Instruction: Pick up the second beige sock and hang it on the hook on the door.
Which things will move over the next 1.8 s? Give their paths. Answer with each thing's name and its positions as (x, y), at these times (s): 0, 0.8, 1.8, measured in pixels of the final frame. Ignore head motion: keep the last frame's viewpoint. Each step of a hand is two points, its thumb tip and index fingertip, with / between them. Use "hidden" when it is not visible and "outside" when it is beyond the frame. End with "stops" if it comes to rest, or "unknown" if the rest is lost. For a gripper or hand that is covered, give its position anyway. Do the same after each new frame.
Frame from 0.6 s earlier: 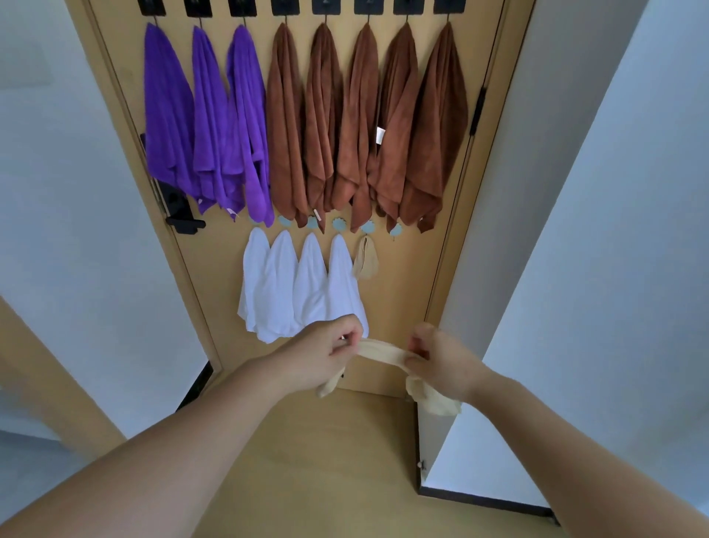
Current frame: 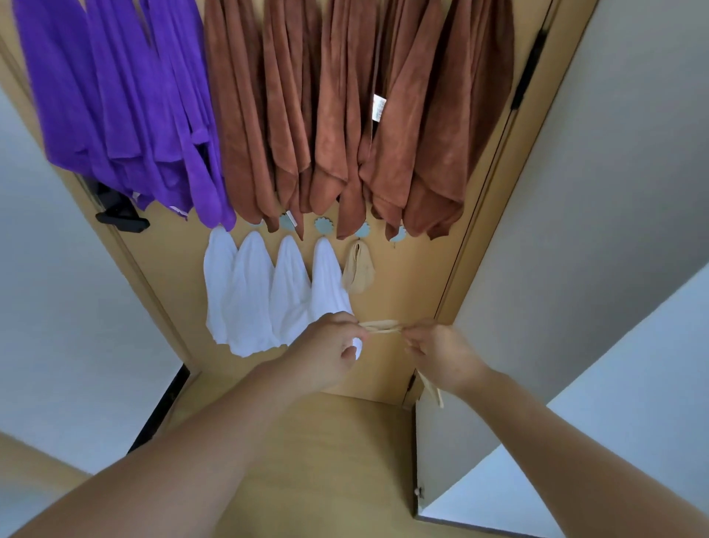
beige sock: (382, 327) (395, 255) (392, 263)
left hand: (351, 344)/(370, 336) (382, 284)/(388, 254) (377, 289)/(382, 265)
right hand: (414, 345)/(404, 351) (403, 277)/(400, 257) (404, 287)/(400, 270)

